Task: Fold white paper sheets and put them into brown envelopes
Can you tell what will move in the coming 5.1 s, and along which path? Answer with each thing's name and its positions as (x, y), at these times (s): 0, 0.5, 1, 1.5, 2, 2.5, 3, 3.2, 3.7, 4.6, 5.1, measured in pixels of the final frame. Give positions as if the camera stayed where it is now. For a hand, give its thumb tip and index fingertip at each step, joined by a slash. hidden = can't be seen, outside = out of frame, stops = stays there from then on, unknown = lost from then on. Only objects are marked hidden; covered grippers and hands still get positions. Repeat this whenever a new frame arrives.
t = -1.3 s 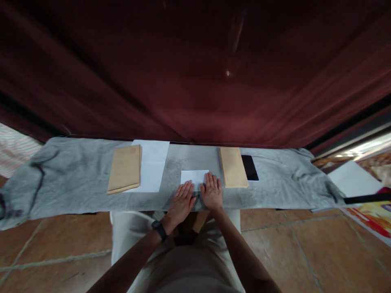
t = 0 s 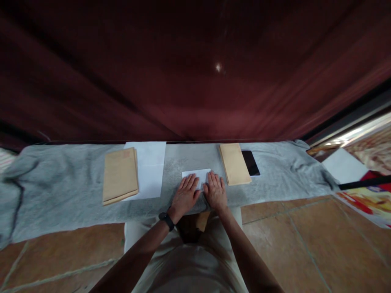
left hand: (199, 192)/(199, 180) (195, 191)/(198, 180) (190, 192)/(186, 178) (190, 192)/(186, 179) (186, 189)/(187, 179) (187, 187)/(188, 183) (188, 186)/(188, 187) (191, 190)/(190, 188) (185, 189)/(191, 187) (207, 191)/(213, 183) (203, 193)/(209, 183)

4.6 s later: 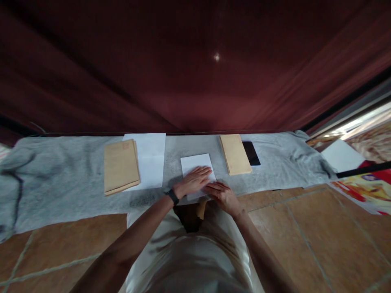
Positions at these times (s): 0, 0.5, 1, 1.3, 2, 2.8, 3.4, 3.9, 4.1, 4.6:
left hand: (208, 180)/(213, 173) (204, 182)/(210, 173) (185, 188)/(194, 180) (186, 178)/(189, 177) (192, 166)/(191, 166) (186, 173)/(185, 171) stops
right hand: (212, 196)/(202, 190) (211, 196)/(202, 191) (212, 194)/(203, 189) (217, 183)/(207, 178) (218, 156)/(214, 148) (189, 181)/(188, 172) (187, 181)/(187, 171) (200, 171)/(202, 162) (186, 173)/(188, 163) (193, 167)/(195, 158)

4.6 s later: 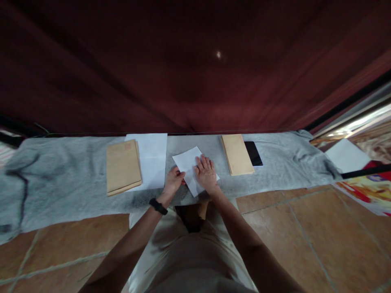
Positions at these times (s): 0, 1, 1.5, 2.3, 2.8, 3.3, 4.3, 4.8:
folded white paper sheet: (194, 169) (195, 168) (197, 153) (195, 172) (195, 168) (195, 171) stops
left hand: (187, 173)/(185, 170) (189, 170)/(185, 171) (179, 160)/(182, 157) (184, 185)/(191, 172) (187, 189)/(194, 175) (193, 192)/(198, 182) (193, 178)/(192, 166) (191, 179)/(190, 166)
right hand: (195, 168)/(197, 158) (207, 166)/(210, 157) (216, 155)/(213, 153) (220, 183)/(214, 172) (215, 180)/(206, 173) (222, 181)/(214, 170) (205, 195)/(204, 181) (216, 197)/(207, 188)

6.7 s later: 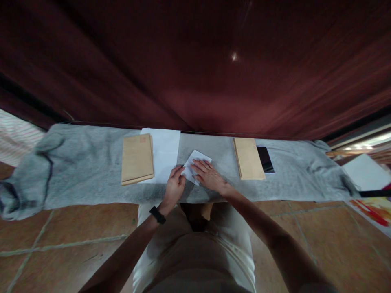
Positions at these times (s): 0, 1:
right hand: (196, 177)/(191, 167) (203, 167)/(205, 156)

